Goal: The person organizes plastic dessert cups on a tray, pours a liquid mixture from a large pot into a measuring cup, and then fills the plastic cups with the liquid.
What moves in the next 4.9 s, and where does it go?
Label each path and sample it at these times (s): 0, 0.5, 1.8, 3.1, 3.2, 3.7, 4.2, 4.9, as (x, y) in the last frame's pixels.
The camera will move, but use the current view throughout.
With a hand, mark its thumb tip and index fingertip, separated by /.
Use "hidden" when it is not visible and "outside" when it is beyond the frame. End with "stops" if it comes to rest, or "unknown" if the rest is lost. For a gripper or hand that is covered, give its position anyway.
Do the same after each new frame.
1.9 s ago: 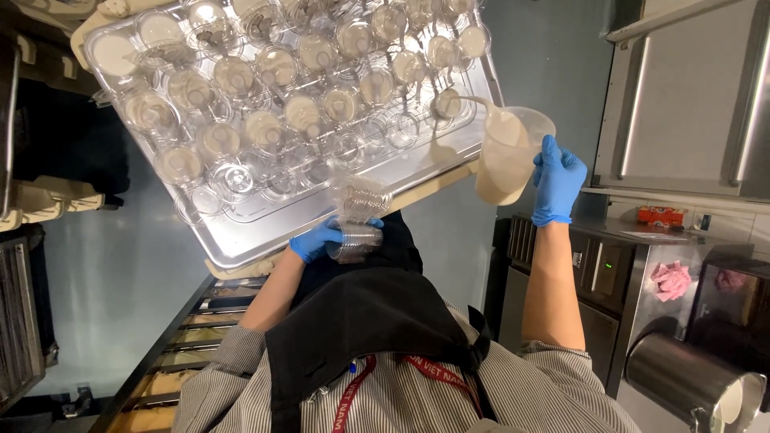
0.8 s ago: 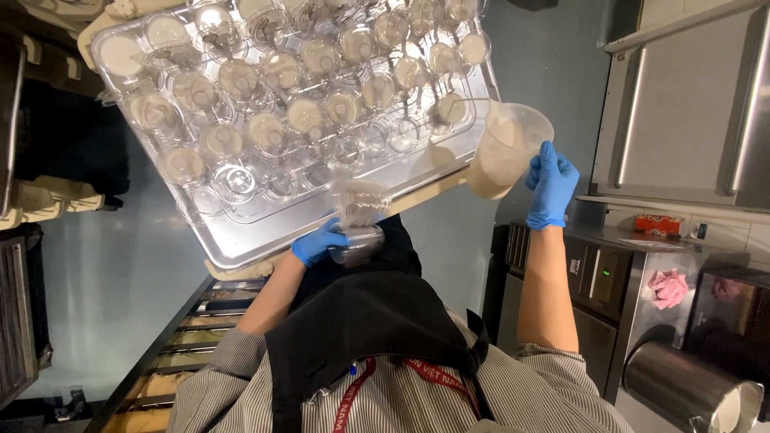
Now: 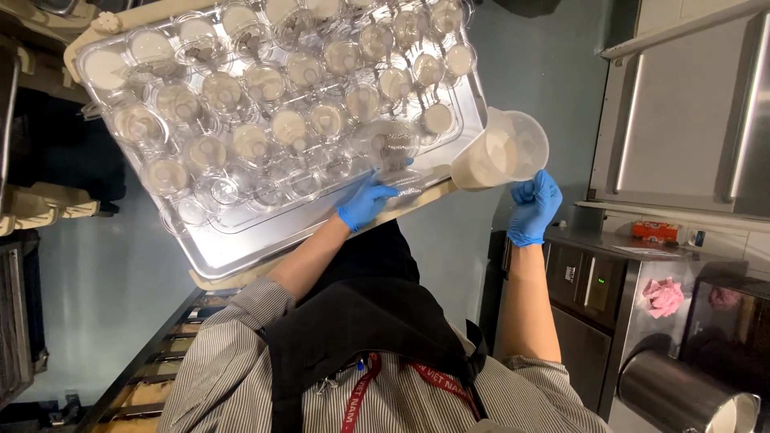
translucent plastic measuring cup: (502, 150) (481, 157) (458, 177) (459, 181) (460, 181) (458, 161) (445, 165) (423, 174)
stack of clear plastic dessert cups: (395, 166) (371, 210) (351, 222) (353, 222) (353, 223) (343, 218) (344, 151) (320, 223)
left hand: (393, 197)/(410, 177) (362, 230)/(374, 203) (340, 239)/(359, 223) (342, 241)/(355, 222) (342, 241)/(357, 221) (332, 238)/(349, 214) (341, 192)/(347, 182) (312, 242)/(336, 216)
right hand: (543, 174)/(536, 197) (518, 173)/(515, 190) (485, 167)/(482, 178) (486, 168)/(483, 179) (486, 168)/(483, 179) (491, 172)/(492, 192) (482, 181)/(484, 201) (452, 169)/(451, 178)

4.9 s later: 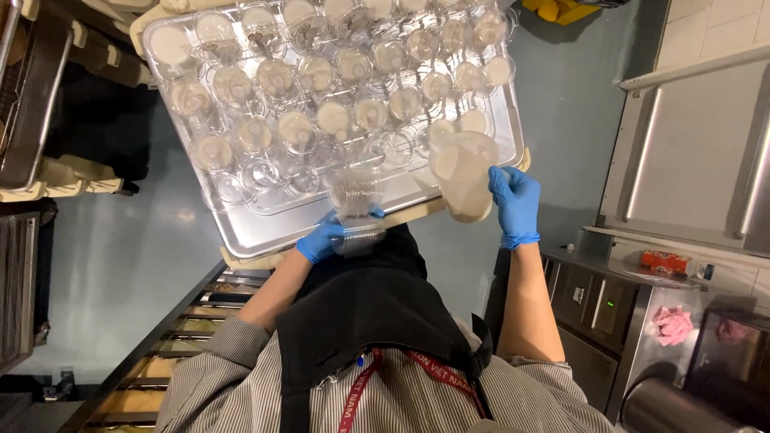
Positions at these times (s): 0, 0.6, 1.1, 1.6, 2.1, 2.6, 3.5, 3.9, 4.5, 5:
translucent plastic measuring cup: (464, 174) (466, 179) (466, 182) (467, 183) (467, 181) (470, 164) (438, 178) (432, 179) stops
stack of clear plastic dessert cups: (359, 213) (356, 211) (356, 212) (356, 213) (356, 213) (358, 212) (326, 218) stops
left hand: (351, 229)/(373, 208) (356, 223)/(371, 207) (356, 225)/(372, 210) (353, 230)/(374, 209) (353, 227)/(375, 212) (353, 227)/(374, 208) (322, 216)/(347, 212) (320, 214)/(345, 208) stops
right hand: (494, 171)/(490, 181) (491, 169)/(491, 184) (490, 169)/(491, 186) (491, 169)/(490, 188) (492, 169)/(491, 186) (509, 181)/(514, 200) (462, 178)/(465, 178) (451, 174)/(457, 177) stops

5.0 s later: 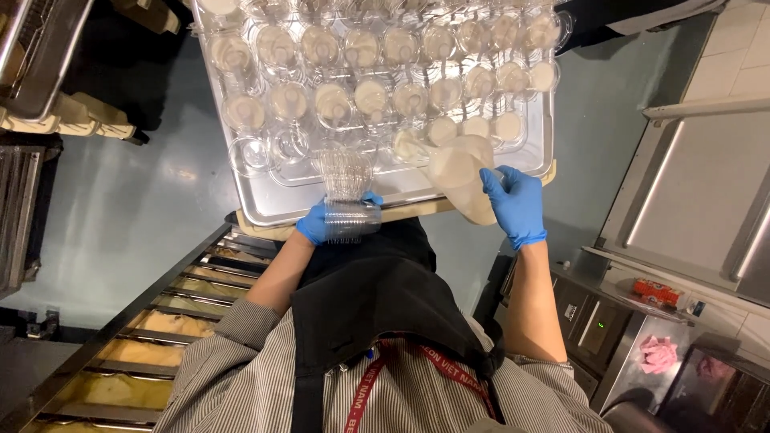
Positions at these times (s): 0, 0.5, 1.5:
translucent plastic measuring cup: (463, 178) (463, 179) (429, 177)
stack of clear plastic dessert cups: (349, 198) (348, 199) (314, 205)
left hand: (345, 192)/(370, 189) (346, 193)/(370, 191) (320, 198)/(335, 195)
right hand: (482, 173)/(488, 177) (482, 173)/(489, 178) (454, 187)/(460, 193)

